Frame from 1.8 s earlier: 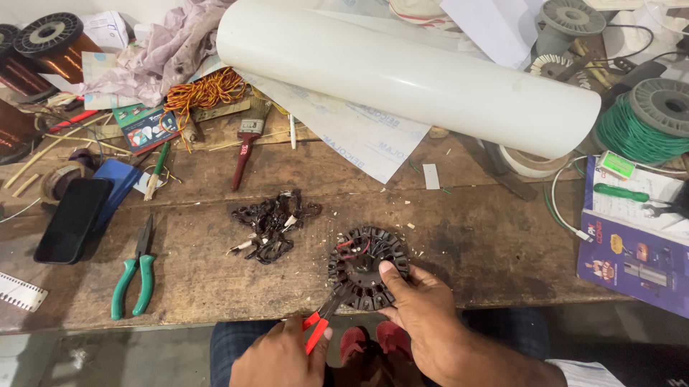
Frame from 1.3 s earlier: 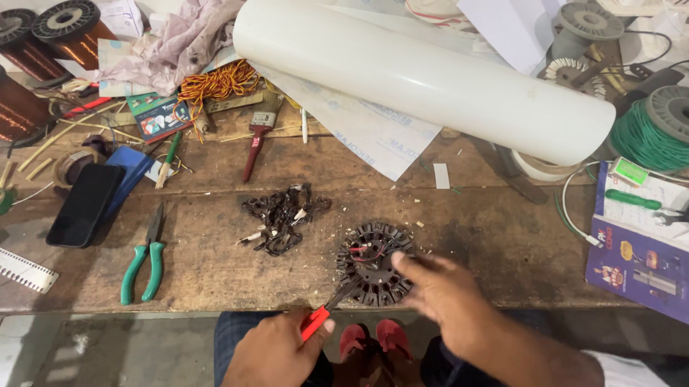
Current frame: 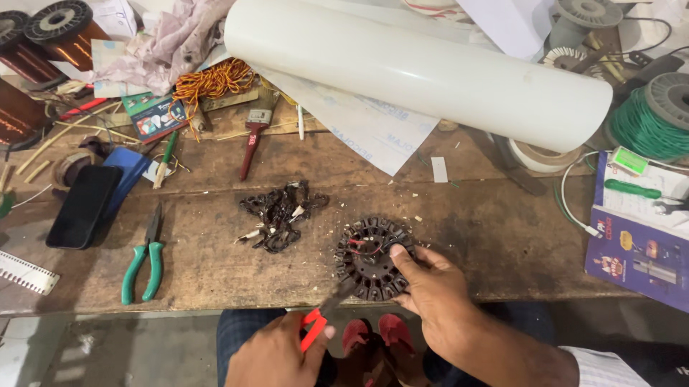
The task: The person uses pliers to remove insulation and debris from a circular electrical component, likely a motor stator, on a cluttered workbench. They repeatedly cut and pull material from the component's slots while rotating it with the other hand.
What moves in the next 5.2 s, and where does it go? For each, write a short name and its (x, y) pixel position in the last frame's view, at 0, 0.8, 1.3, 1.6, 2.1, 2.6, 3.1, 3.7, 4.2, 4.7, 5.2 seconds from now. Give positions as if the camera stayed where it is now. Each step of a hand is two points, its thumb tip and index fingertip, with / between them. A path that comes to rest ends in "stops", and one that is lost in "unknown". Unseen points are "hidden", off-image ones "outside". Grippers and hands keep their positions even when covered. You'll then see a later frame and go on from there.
left hand: (326, 331)/(304, 320) (332, 320)/(314, 334) (318, 332)/(292, 331) (328, 328)/(304, 314) (329, 331)/(307, 343) (331, 328)/(311, 317) (320, 325)/(303, 325) (324, 328)/(301, 310) (328, 326)/(308, 340) (331, 327)/(310, 311) (323, 318)/(312, 323)

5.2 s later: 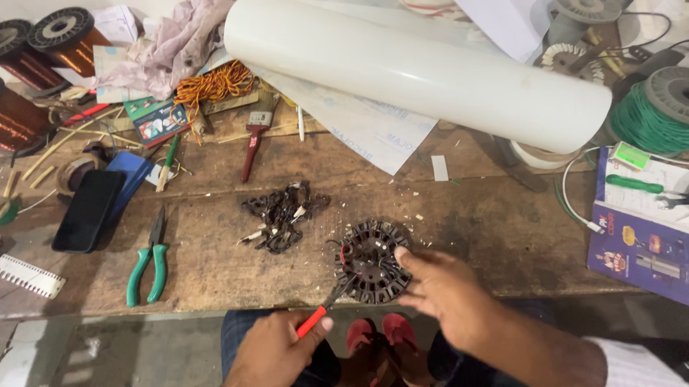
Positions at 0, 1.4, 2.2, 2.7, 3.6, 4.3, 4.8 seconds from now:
red-handled cutting pliers: (323, 309) (326, 317) (328, 315) (315, 325) (321, 315) (328, 320) (321, 329)
left hand: (327, 319)/(316, 324) (330, 333)/(311, 337) (327, 335)/(310, 339) (321, 342)/(294, 339) (328, 329)/(310, 332) (336, 328)/(318, 338) (329, 343)/(303, 328)
right hand: (400, 256)/(407, 260) (404, 250)/(400, 251) (402, 256)/(400, 256) (401, 238)/(395, 244) (401, 247)/(399, 252) (401, 255)/(397, 256) (398, 240)/(396, 246)

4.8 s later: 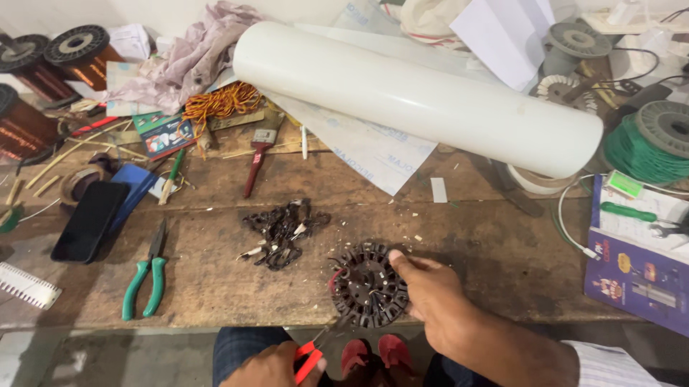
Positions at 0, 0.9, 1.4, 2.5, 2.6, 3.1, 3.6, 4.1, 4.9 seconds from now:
red-handled cutting pliers: (317, 346) (313, 335) (318, 338) (188, 252) (196, 252) (269, 319) (308, 342) (319, 352) (317, 341)
left hand: (324, 361)/(299, 345) (322, 352)/(297, 366) (326, 354)/(300, 352) (192, 271)/(173, 266) (191, 279)/(179, 271) (273, 335)/(252, 326) (308, 366)/(280, 346) (319, 368)/(289, 341) (315, 368)/(290, 343)
right hand: (395, 258)/(393, 264) (399, 273)/(396, 281) (395, 272)/(391, 278) (392, 256)/(387, 264) (390, 263)/(390, 267) (394, 266)/(387, 265) (397, 267)/(391, 266) (401, 266)/(398, 267) (398, 271)/(392, 268)

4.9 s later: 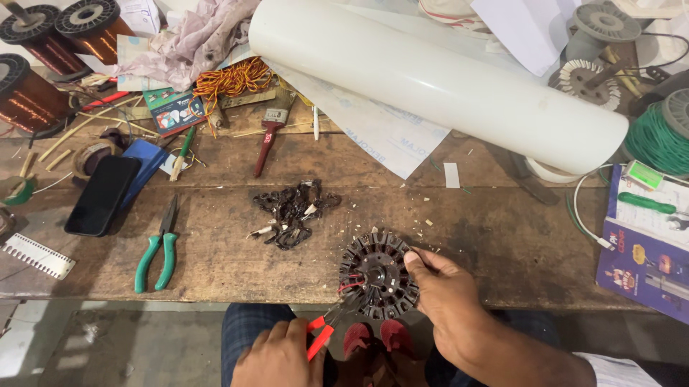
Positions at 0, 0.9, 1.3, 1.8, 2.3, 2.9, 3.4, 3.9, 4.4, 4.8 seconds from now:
red-handled cutting pliers: (326, 322) (314, 326) (321, 328) (327, 324) (330, 324) (330, 324) (329, 324) (326, 320) (329, 319) (310, 322)
left hand: (324, 348)/(299, 324) (317, 343)/(292, 326) (320, 347)/(302, 331) (328, 345)/(306, 327) (329, 359)/(317, 321) (330, 348)/(314, 307) (311, 349)/(316, 305) (326, 338)/(311, 331) (332, 335)/(323, 355) (317, 339)/(305, 320)

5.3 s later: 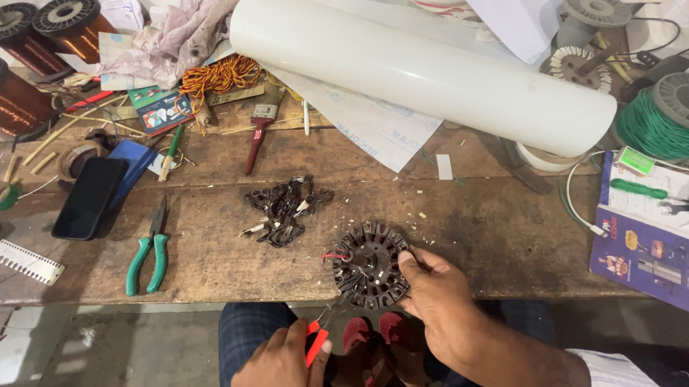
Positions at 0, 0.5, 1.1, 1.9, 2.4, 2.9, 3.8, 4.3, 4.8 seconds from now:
red-handled cutting pliers: (321, 327) (318, 330) (318, 323) (315, 324) (318, 320) (324, 318) (324, 317) (322, 310) (310, 322)
left hand: (327, 342)/(303, 314) (324, 347)/(300, 318) (322, 345)/(296, 314) (320, 345)/(298, 312) (322, 344)/(295, 306) (328, 334)/(309, 314) (332, 329)/(312, 338) (331, 322)/(310, 327) (320, 334)/(298, 337)

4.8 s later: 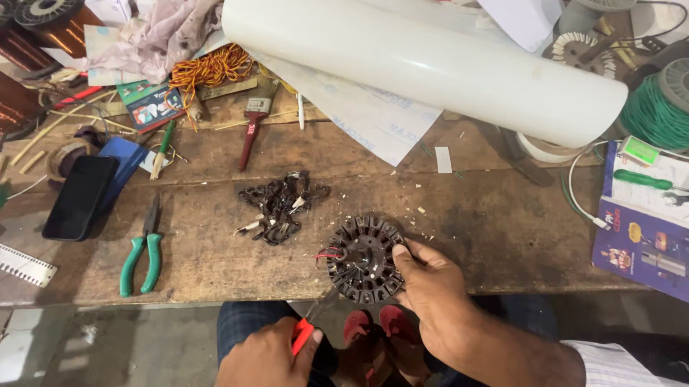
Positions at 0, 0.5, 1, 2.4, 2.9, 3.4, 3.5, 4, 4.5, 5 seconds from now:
red-handled cutting pliers: (307, 321) (322, 311) (312, 309) (303, 318) (320, 314) (320, 316) (298, 317) (193, 228) (298, 319) (304, 316)
left hand: (318, 334)/(295, 337) (331, 323)/(307, 330) (318, 321)/(297, 330) (317, 333)/(296, 328) (327, 331)/(300, 331) (331, 327)/(319, 349) (311, 326)/(301, 323) (188, 249)/(179, 242) (301, 334)/(280, 315) (309, 338)/(276, 316)
right hand: (397, 247)/(389, 242) (397, 249)/(388, 246) (395, 243)/(395, 245) (394, 258)/(380, 264) (394, 264)/(379, 266) (395, 260)/(386, 265) (394, 258)/(387, 267) (391, 236)/(389, 240) (396, 242)/(388, 241) (398, 243)/(391, 241)

